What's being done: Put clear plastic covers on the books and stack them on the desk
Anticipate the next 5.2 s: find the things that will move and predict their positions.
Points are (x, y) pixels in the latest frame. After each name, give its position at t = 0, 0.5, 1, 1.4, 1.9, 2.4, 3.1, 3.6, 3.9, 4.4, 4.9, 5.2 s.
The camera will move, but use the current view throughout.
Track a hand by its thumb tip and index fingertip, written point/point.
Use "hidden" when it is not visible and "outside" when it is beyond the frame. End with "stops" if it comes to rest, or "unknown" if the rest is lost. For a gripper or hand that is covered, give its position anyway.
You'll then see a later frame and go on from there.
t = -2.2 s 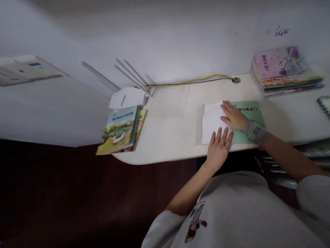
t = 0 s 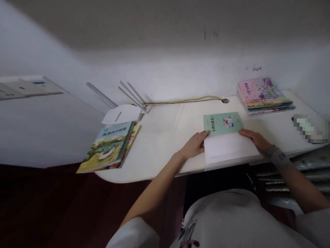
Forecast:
green picture book: (227, 136) (223, 129) (222, 135) (226, 147) (226, 148) (222, 132) stops
clear plastic book cover: (229, 156) (224, 128) (230, 139) (233, 168) (234, 169) (222, 128) (221, 128) stops
left hand: (206, 148)/(209, 134) (204, 133)/(201, 142) (209, 147)/(211, 145) (209, 160)/(216, 151) (211, 164)/(215, 153) (206, 135)/(202, 130) (207, 132)/(206, 123) (218, 137)/(219, 129) (221, 138)/(219, 126) (202, 126)/(200, 126) (199, 121)/(199, 122) (200, 120)/(198, 116)
right hand: (245, 141)/(238, 134) (241, 126)/(245, 134) (240, 139)/(238, 138) (245, 145)/(236, 143) (246, 151)/(237, 144) (236, 132)/(239, 131) (232, 123)/(233, 119) (224, 117)/(221, 112) (217, 137)/(216, 125) (232, 118)/(236, 119) (231, 117)/(230, 116) (232, 117)/(230, 114)

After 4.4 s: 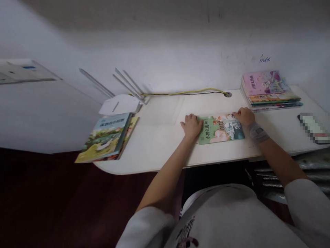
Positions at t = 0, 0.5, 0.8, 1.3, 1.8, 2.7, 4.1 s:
left hand: (201, 120)/(200, 120) (199, 115)/(199, 116) (200, 114)/(198, 109) (222, 124)/(215, 115) (211, 123)/(206, 115) (204, 116)/(201, 116) (219, 122)/(220, 118)
right hand: (234, 113)/(238, 115) (233, 112)/(232, 110) (234, 112)/(232, 109) (230, 110)/(228, 103) (224, 123)/(224, 114) (227, 116)/(224, 113) (219, 118)/(215, 116)

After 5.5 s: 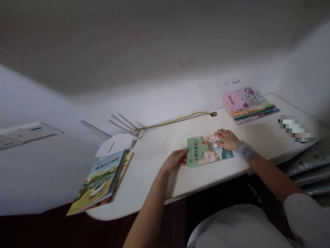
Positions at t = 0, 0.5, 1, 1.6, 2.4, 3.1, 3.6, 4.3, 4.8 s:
green picture book: (209, 149) (204, 120) (222, 108) (240, 97) stops
clear plastic book cover: (209, 149) (204, 120) (222, 108) (240, 97) stops
clear plastic book cover: (156, 143) hidden hidden hidden (156, 143) (212, 155) (218, 150) (209, 151) (210, 151)
left hand: (191, 148)/(189, 154) (186, 125)/(185, 127) unknown
right hand: (215, 142)/(214, 133) (221, 129)/(217, 127) (219, 135)/(218, 136) (221, 135)/(218, 134) (223, 136)/(220, 134) (222, 140)/(223, 133) (232, 135)/(232, 123) (207, 170)/(204, 158) (204, 174)/(201, 163)

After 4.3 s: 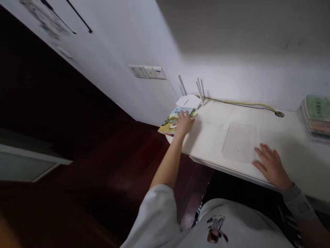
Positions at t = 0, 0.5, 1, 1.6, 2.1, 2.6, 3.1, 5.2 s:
blue picture book: (175, 121) (177, 123) (243, 131) (236, 139) (233, 139) (245, 136) (251, 141) (249, 147)
clear plastic book cover: (253, 147) (253, 147) (263, 151) stops
left hand: (195, 121)/(189, 113) (182, 128)/(181, 129) (234, 128)/(235, 127) (230, 137)/(228, 133) (229, 138)/(228, 137) (239, 133)/(239, 123) (272, 159)/(282, 152) (280, 161)/(281, 154)
right hand: (255, 162)/(254, 150) (249, 163)/(248, 153) (270, 161)/(271, 151) outside outside (267, 160)/(264, 150) (280, 162)/(280, 151) (281, 154)/(280, 148)

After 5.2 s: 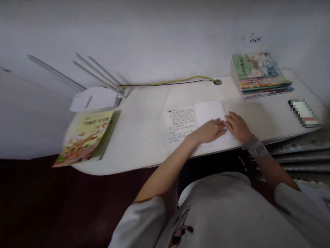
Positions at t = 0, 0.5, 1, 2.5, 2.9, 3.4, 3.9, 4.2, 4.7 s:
blue picture book: (197, 127) (197, 125) (200, 125) (203, 125) (204, 124) (206, 124) (207, 123) (208, 124) (210, 123)
clear plastic book cover: (217, 125) (216, 124) hidden (205, 125) stops
left hand: (224, 130)/(225, 123) (221, 118)/(217, 106) (224, 117)/(220, 106) (182, 126)/(174, 117) (183, 126)/(175, 118) (186, 128)/(178, 119) (183, 127)/(179, 120) (184, 128)/(179, 120) (186, 128)/(181, 120)

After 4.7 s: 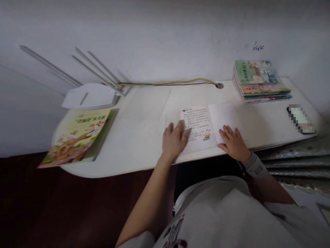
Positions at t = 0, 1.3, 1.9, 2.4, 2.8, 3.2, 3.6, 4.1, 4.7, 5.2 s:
blue picture book: (212, 127) (201, 129) (214, 126) (217, 127) (220, 127) (220, 128) (224, 126) stops
clear plastic book cover: (209, 127) (203, 134) (203, 134) (203, 134) (168, 134) (169, 134) (174, 132) (172, 133) stops
left hand: (188, 131)/(182, 122) (179, 110)/(192, 116) (187, 124)/(182, 116) (191, 133)/(189, 125) (198, 135)/(195, 127) (198, 136)/(194, 127) (201, 137)/(193, 126) (200, 137)/(194, 125) (203, 138)/(197, 126) (205, 138)/(197, 126)
right hand: (217, 145)/(219, 131) (219, 139)/(216, 128) (239, 130)/(237, 124) (240, 127)/(239, 118) (199, 130)/(196, 120) (203, 128)/(198, 121) (201, 130)/(201, 124) (202, 127)/(199, 121) (201, 114)/(203, 108) (203, 116)/(205, 113)

